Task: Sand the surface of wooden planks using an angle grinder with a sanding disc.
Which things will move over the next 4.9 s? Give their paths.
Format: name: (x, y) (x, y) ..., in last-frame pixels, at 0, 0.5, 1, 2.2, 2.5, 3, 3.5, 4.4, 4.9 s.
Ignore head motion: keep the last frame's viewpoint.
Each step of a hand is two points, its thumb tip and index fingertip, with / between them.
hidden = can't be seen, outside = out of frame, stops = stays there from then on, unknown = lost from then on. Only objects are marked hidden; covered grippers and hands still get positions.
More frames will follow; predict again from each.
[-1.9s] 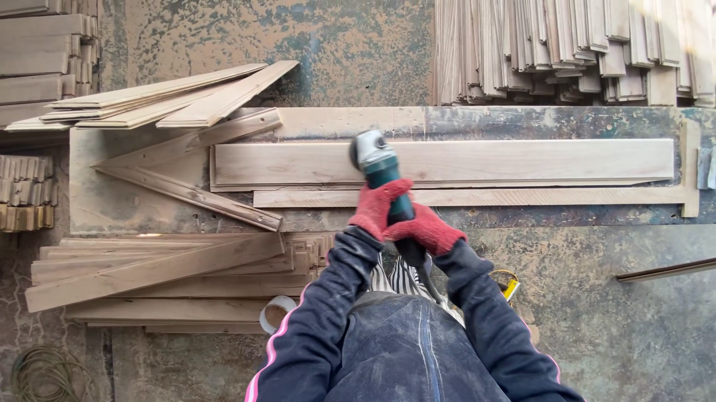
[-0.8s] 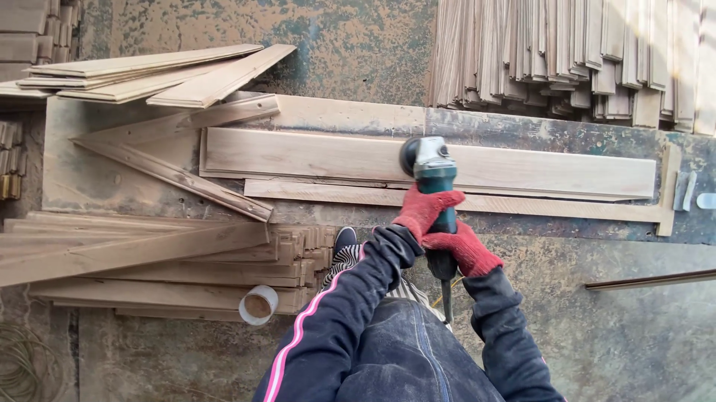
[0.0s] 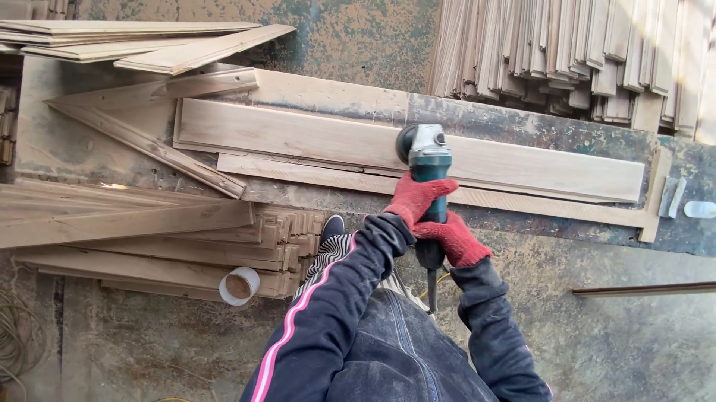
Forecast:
teal angle grinder with sanding disc: (428, 176) (407, 168) (363, 169) (412, 186) (339, 173) (444, 185) (426, 188) (405, 188) (416, 185)
left hand: (451, 184)/(431, 173) (428, 177)/(410, 166) (393, 175)/(374, 168) (436, 197)/(415, 188) (364, 174)/(347, 171) (470, 200)/(447, 186) (454, 200)/(431, 188) (432, 201)/(412, 189) (440, 199)/(421, 186)
right hand: (406, 235)/(416, 222) (388, 232)/(397, 219) (356, 235)/(366, 218) (392, 250)/(401, 235) (333, 236)/(341, 216) (417, 243)/(423, 232) (405, 249)/(414, 235) (386, 249)/(396, 234) (407, 238)/(403, 225)

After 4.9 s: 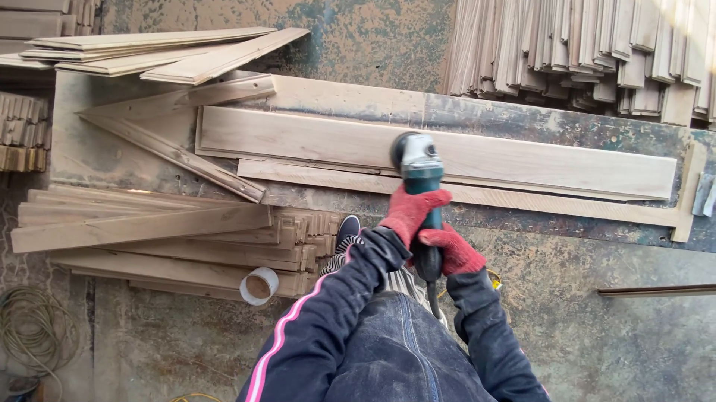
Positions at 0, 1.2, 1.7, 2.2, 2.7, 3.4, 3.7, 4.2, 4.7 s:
teal angle grinder with sanding disc: (423, 185) (416, 171) (390, 166) (373, 162) (458, 167) (392, 159) (462, 171) (310, 154) (386, 151)
left hand: (448, 199)/(429, 186) (440, 185)/(421, 175) (416, 176)/(398, 170) (399, 170)/(381, 166) (482, 181)/(463, 170) (418, 168)/(398, 161) (491, 186)/(467, 175) (337, 154)/(321, 156) (409, 156)/(392, 153)
right hand: (415, 240)/(411, 227) (401, 220)/(401, 211) (388, 218)/(384, 213) (374, 214)/(368, 204) (440, 219)/(434, 208) (391, 209)/(386, 201) (445, 226)/(442, 211) (319, 202)/(318, 201) (383, 205)/(379, 194)

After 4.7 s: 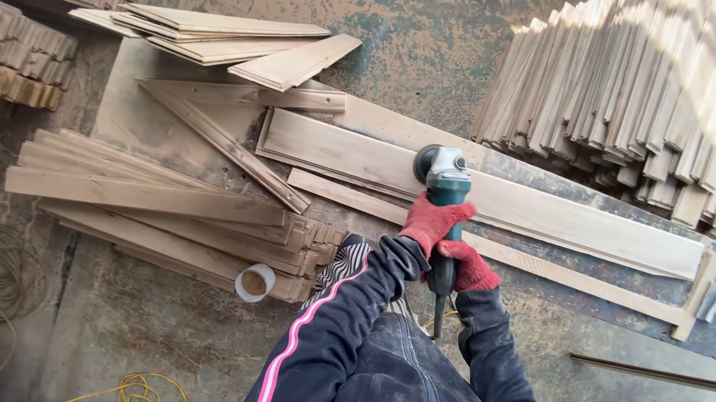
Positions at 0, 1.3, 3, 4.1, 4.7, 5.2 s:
teal angle grinder with sanding disc: (446, 199) outside outside outside outside outside
long pale wooden plank: (475, 194) (449, 202) (500, 210) stops
left hand: (472, 211)/(448, 200) (522, 241)/(515, 216) (288, 146)/(283, 125) (580, 400)/outside outside outside
right hand: (436, 251)/(429, 238) outside outside/(523, 382) outside outside outside

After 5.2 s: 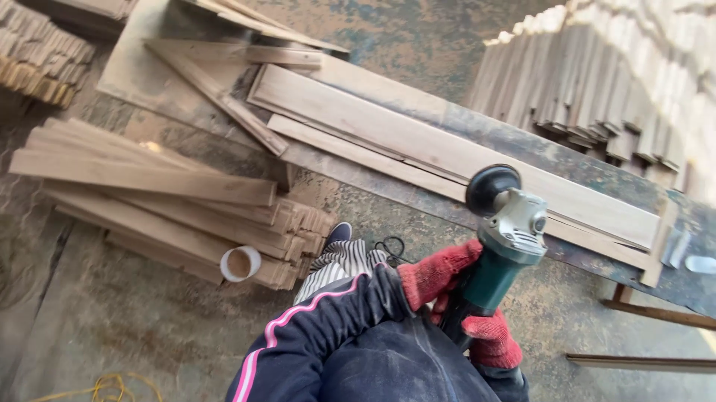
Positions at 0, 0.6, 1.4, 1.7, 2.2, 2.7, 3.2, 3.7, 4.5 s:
teal angle grinder with sanding disc: (497, 270) (479, 280) (403, 170) (401, 155) (386, 142) (362, 136) (320, 122) (271, 102) (282, 114)
left hand: (478, 246)/(484, 268) (465, 248)/(492, 269) (424, 191)/(413, 181) (420, 175)/(411, 170) (395, 151)/(395, 153) (371, 142)/(372, 146) (341, 134)/(339, 139) (296, 110)/(295, 117) (308, 123)/(311, 128)
right hand: (466, 323)/(453, 282) (447, 336)/(447, 281) (387, 229)/(394, 216) (382, 201)/(386, 193) (379, 193)/(377, 189) (357, 184)/(358, 180) (304, 163)/(311, 161) (263, 138)/(271, 140) (259, 151)/(270, 158)

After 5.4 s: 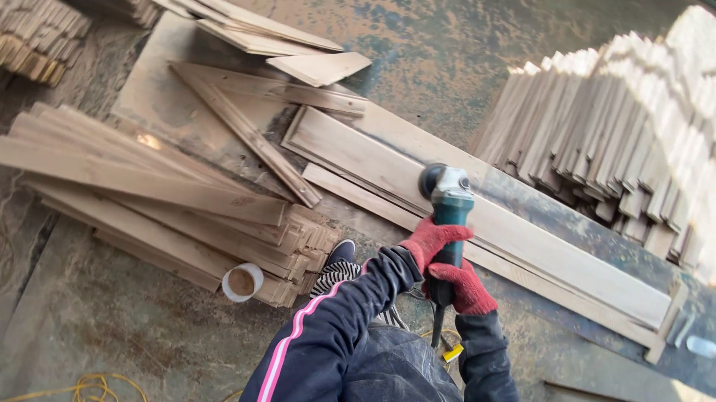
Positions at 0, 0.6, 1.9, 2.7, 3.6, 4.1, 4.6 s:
teal angle grinder with sanding disc: (450, 217) (497, 242) (324, 153) (475, 246) (287, 161) (454, 237) (427, 230)
left hand: (468, 233)/(456, 223) (514, 266)/(500, 250) (348, 164)/(343, 163) (487, 268)/(479, 259) (314, 170)/(311, 168) (473, 261)/(460, 245) (444, 250)/(432, 237)
right hand: (427, 271)/(430, 266) (467, 290)/(466, 283) (316, 213)/(325, 206) (450, 296)/(438, 290) (286, 223)/(295, 215) (426, 287)/(428, 280) (404, 287)/(406, 277)

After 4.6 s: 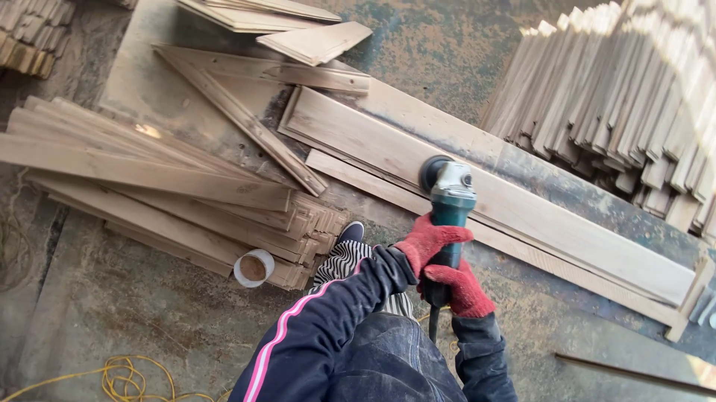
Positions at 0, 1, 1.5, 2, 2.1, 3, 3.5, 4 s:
teal angle grinder with sanding disc: (449, 214) (393, 188) (474, 235) (403, 194) (390, 193) (509, 258) (382, 164) (312, 136)
left hand: (467, 236)/(454, 221) (412, 203)/(403, 196) (487, 258)/(480, 246) (418, 209)/(409, 204) (413, 206)/(402, 201) (522, 282)/(508, 262) (403, 176)/(392, 172) (340, 142)/(332, 145)
right hand: (424, 274)/(427, 263) (375, 254)/(379, 244) (449, 288)/(439, 279) (388, 259)/(393, 242) (382, 255)/(388, 237) (474, 302)/(473, 295) (367, 227)/(372, 219) (311, 189)/(319, 184)

